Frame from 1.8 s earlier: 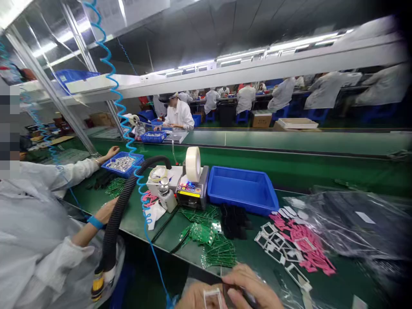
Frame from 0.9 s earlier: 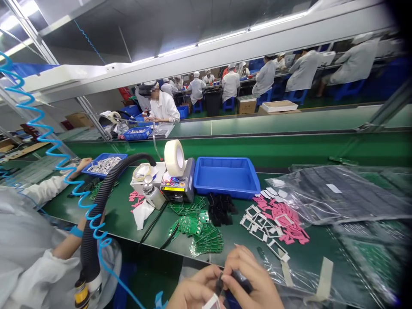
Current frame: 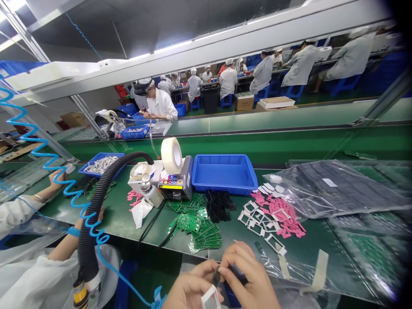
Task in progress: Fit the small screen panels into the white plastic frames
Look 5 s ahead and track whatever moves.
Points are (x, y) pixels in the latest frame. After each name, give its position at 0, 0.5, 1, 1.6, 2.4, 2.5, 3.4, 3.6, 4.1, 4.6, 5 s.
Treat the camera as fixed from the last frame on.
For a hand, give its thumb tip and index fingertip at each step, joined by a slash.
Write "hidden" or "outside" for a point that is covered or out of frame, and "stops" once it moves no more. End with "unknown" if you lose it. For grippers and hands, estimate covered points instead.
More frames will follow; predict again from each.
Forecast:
white plastic frame: (210, 300) (209, 298) (191, 265) (201, 272) (197, 294) (202, 299) (210, 299) (210, 300) (192, 259) (195, 264) (197, 264)
small dark screen panel: (216, 278) (214, 275) (201, 253) (215, 263) (210, 268) (211, 271) (217, 271) (217, 273) (206, 252) (212, 256) (219, 253)
left hand: outside/(222, 304) outside/(217, 299) (185, 269)/(199, 260) (195, 274)/(209, 266) outside/(211, 291) outside/(215, 294) outside/(223, 291) outside/(222, 290) (188, 259)/(202, 254) (190, 262)/(207, 258) (193, 264)/(210, 256)
right hand: (222, 263)/(226, 274) (220, 260)/(222, 272) (239, 249)/(239, 260) (210, 267)/(206, 257) (218, 258)/(218, 262) (219, 254)/(219, 264) (223, 257)/(225, 267) (223, 258)/(224, 268) (231, 251)/(236, 264) (219, 270)/(213, 244) (221, 263)/(219, 245)

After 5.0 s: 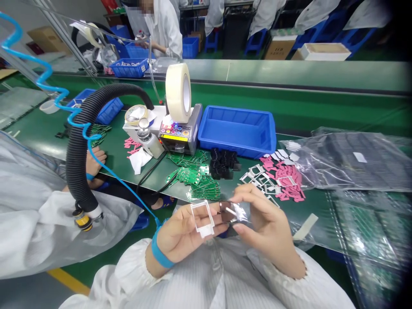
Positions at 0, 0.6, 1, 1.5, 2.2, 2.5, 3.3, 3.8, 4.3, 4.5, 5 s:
white plastic frame: (203, 218) (205, 211) (206, 206) (209, 207) (217, 221) (226, 245) (193, 207) (212, 238) (216, 244) (215, 243) (221, 237)
small dark screen panel: (228, 211) (210, 211) (207, 205) (209, 207) (217, 221) (226, 243) (193, 207) (212, 236) (214, 238) hidden hidden
small white backing sheet: hidden hidden hidden hidden (281, 174) (236, 224) (203, 197) (235, 233) (225, 244) (220, 241) (221, 237)
left hand: (199, 219)/(218, 212) (212, 218)/(203, 205) (212, 212)/(201, 205) (206, 204)/(214, 199) (213, 221)/(225, 210) (221, 248)/(235, 237) (187, 209)/(200, 198) (208, 236)/(226, 234) (214, 227)/(233, 243) (215, 227)/(228, 243) (214, 235)/(235, 229)
right hand: (229, 220)/(230, 204) (215, 219)/(225, 215) (211, 212)/(219, 208) (253, 185)/(254, 185) (282, 167)/(274, 171) (238, 215)/(229, 222) (230, 206)/(231, 213) (246, 240)/(223, 221) (232, 255)/(220, 251) (228, 250)/(215, 247) (292, 195)/(287, 197)

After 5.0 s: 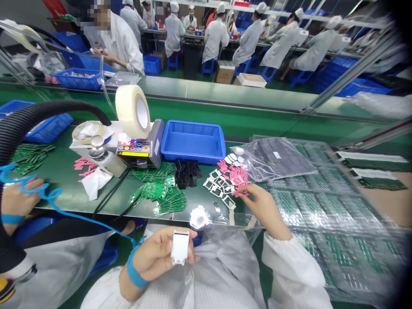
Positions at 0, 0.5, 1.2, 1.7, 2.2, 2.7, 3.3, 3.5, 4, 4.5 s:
white plastic frame: (180, 247) (183, 238) (171, 240) (146, 246) (110, 230) (51, 273) (127, 230) (135, 234) (137, 230) (132, 225)
small dark screen panel: hidden hidden hidden hidden hidden hidden (127, 230) (135, 235) (137, 230) (133, 225)
small white backing sheet: (180, 247) (183, 239) (171, 242) (146, 247) (110, 230) hidden hidden hidden hidden hidden
pink connector strip: (241, 193) (242, 191) (170, 229) (154, 236) hidden hidden hidden hidden hidden hidden
left hand: (173, 247)/(193, 235) (176, 236)/(195, 226) (167, 241)/(182, 236) (139, 248)/(156, 222) (104, 241)/(103, 228) (41, 278)/(31, 261) (124, 231)/(134, 218) (131, 237)/(137, 221) (131, 233)/(137, 217) (136, 220)/(139, 213)
right hand: (239, 191)/(237, 194) (241, 191)/(242, 196) (175, 221)/(175, 230) (149, 257)/(146, 235) (113, 211)/(119, 204) (146, 158)/(146, 159) (122, 252)/(126, 261) (138, 229)/(141, 237) (145, 217)/(147, 224) (121, 259)/(124, 217)

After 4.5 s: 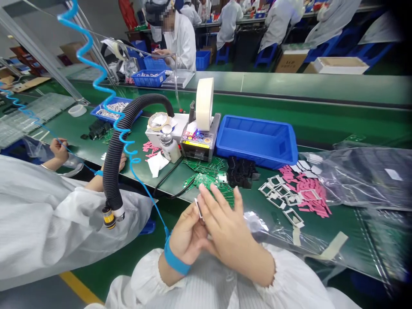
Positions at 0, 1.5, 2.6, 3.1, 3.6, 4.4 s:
green circuit board: hidden (219, 201) (259, 222) (330, 117) (332, 122) (334, 129)
left hand: (202, 206)/(204, 200) (203, 204)/(211, 203) (238, 223)/(240, 217) (238, 199)/(238, 191) (221, 199)/(219, 200) (237, 218)/(236, 212)
right hand: (193, 235)/(194, 200) (225, 205)/(214, 188) (252, 225)/(245, 207) (314, 139)/(318, 136) unknown

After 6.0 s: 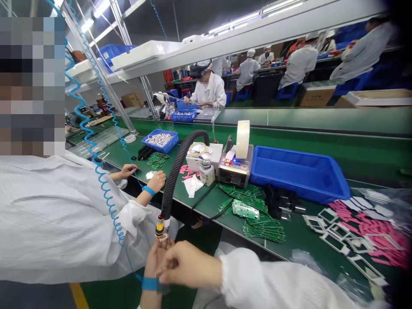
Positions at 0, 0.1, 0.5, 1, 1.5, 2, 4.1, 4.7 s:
white plastic frame: hidden (178, 240) (266, 287) (307, 294) outside outside (289, 278) (298, 283)
small dark screen panel: hidden (184, 294) (281, 279) (319, 272) (335, 284) (360, 299) (296, 259) (305, 266)
right hand: (160, 280)/(165, 277) (182, 295)/(186, 289) (278, 275)/(283, 283) (324, 272)/(330, 277) (341, 272)/(344, 280) (372, 288)/(365, 295) (375, 227)/(372, 217) (411, 249)/(389, 229)

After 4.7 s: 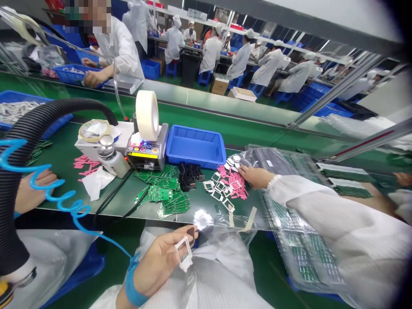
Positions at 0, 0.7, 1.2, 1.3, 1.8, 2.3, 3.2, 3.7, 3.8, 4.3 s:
white plastic frame: (184, 253) (186, 252) (192, 250) (193, 249) (198, 246) (197, 248) outside outside stops
small dark screen panel: (191, 233) (193, 232) (198, 231) (199, 230) (203, 228) (203, 231) (143, 284) (124, 301) (122, 302) (123, 296)
stack of dark screen panels: hidden hidden (249, 173) (250, 172) (248, 166) (252, 162) (109, 190) (83, 201) (82, 201) (80, 203)
left hand: (180, 250)/(191, 237) (182, 249)/(191, 237) (187, 247)/(197, 234) (188, 246)/(198, 232) (195, 245)/(202, 229) (193, 245)/(201, 232) outside/(145, 292) outside/(130, 306) outside/(128, 308) outside/(124, 301)
right hand: (244, 182)/(238, 173) (242, 179)/(240, 172) (252, 180)/(240, 164) (253, 180)/(242, 163) (249, 175)/(242, 157) (249, 169)/(257, 148) (95, 202)/(109, 162) (74, 229)/(58, 189) (74, 226)/(59, 188) (76, 223)/(79, 173)

